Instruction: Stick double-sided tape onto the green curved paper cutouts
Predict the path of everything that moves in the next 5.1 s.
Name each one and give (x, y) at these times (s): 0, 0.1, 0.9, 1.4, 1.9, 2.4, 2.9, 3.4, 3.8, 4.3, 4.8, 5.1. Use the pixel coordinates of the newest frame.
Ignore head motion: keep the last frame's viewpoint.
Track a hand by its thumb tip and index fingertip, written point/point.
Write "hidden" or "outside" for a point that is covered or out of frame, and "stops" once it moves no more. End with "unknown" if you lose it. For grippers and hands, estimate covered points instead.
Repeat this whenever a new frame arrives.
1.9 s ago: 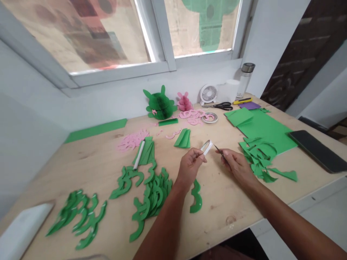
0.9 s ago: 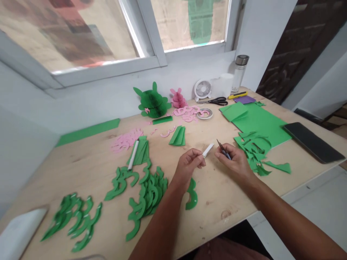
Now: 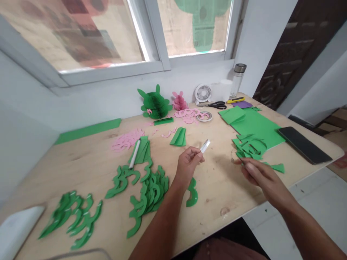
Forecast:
blue thread snips: (244, 163) (228, 152) (213, 151) (214, 151) (214, 151) (221, 150) (219, 155) (207, 165) (203, 170) (204, 168) (204, 159) (196, 160)
small white piece of tape: hidden hidden hidden hidden hidden (214, 143) (212, 146) (200, 159) (196, 165) (194, 162) (191, 157) (187, 156)
left hand: (204, 155)/(202, 156) (204, 154)/(202, 156) (206, 156)/(204, 157) (206, 156)/(204, 158) (206, 156)/(205, 158) (201, 156)/(201, 157) (203, 146)/(206, 145) (197, 159)/(197, 162) (195, 166)/(195, 167) (193, 162)/(193, 166) (191, 159)/(191, 160) (188, 159)/(187, 159)
right hand: (246, 164)/(235, 163) (229, 154)/(225, 161) (215, 154)/(213, 163) (215, 153)/(215, 164) (214, 153)/(214, 163) (218, 152)/(215, 152) (216, 158)/(216, 153) (207, 170)/(206, 163) (203, 176)/(203, 168) (203, 174)/(202, 166) (202, 164)/(200, 164) (195, 164)/(191, 161)

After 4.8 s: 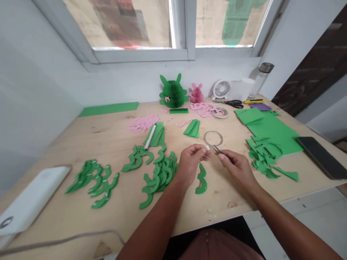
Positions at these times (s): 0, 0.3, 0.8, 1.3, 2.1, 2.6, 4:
blue thread snips: (219, 152) (212, 152) (215, 155) stops
right hand: (218, 157)/(213, 157) (211, 155)/(205, 152) (212, 157)/(205, 152) (212, 156)/(206, 151) (212, 156)/(207, 150) (212, 156)/(207, 152) (213, 156)/(208, 154)

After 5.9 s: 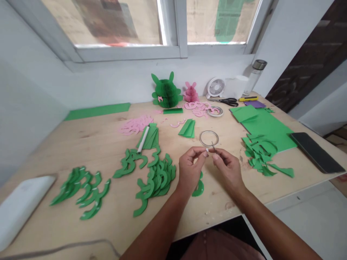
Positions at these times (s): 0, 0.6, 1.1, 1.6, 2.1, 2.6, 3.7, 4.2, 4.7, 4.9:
left hand: (207, 154)/(208, 152) (208, 158)/(211, 158) (210, 156)/(212, 156) (209, 158)/(209, 160) (206, 159)/(209, 160) (204, 159)/(207, 161) (202, 151)/(201, 152) (205, 153)/(204, 153) stops
right hand: (212, 155)/(208, 151) (213, 158)/(212, 157) (212, 156)/(212, 158) (212, 155)/(214, 158) (211, 156)/(213, 159) (210, 159)/(209, 159) (211, 157)/(207, 156) stops

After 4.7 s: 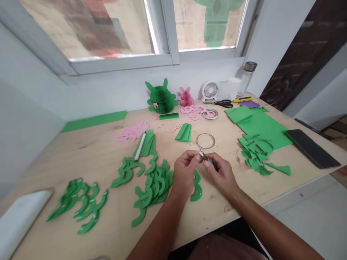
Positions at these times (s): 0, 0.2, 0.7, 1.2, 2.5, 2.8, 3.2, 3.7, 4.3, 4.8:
blue thread snips: (209, 160) (209, 160) (210, 159) (209, 159) (209, 158) (209, 159) (210, 159) (210, 159) (212, 157) (216, 155)
right hand: (204, 163)/(201, 161) (204, 164)/(201, 161) (204, 164)/(201, 160) (205, 163)/(201, 160) (205, 163)/(201, 159) (205, 163)/(201, 159) (205, 162)/(201, 159) (205, 162)/(202, 159) (207, 161)/(204, 157) (211, 158)/(211, 155)

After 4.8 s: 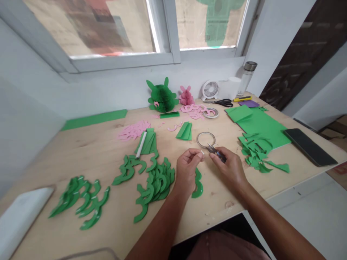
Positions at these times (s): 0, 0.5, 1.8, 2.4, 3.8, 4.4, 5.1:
blue thread snips: (217, 152) (218, 159) (223, 167) stops
small white piece of tape: (202, 152) (199, 154) (199, 182) (198, 183) (196, 167) stops
left hand: (202, 154)/(201, 155) (199, 153)/(198, 154) (198, 184)/(198, 185) (198, 187)/(199, 186) (205, 195)/(207, 185) (204, 191)/(203, 186) (204, 190)/(203, 186)
right hand: (212, 155)/(212, 153) (216, 162)/(219, 159) (209, 179)/(206, 179) (199, 185)/(202, 189) (202, 168)/(200, 172) stops

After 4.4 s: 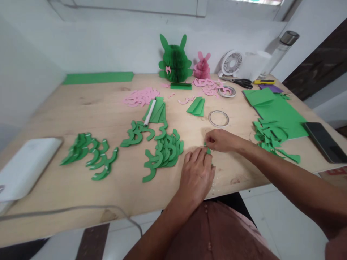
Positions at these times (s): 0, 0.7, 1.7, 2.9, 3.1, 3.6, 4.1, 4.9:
right hand: (209, 146)/(208, 148) (209, 146)/(209, 148) (211, 144)/(211, 151) (214, 151)/(209, 150) stops

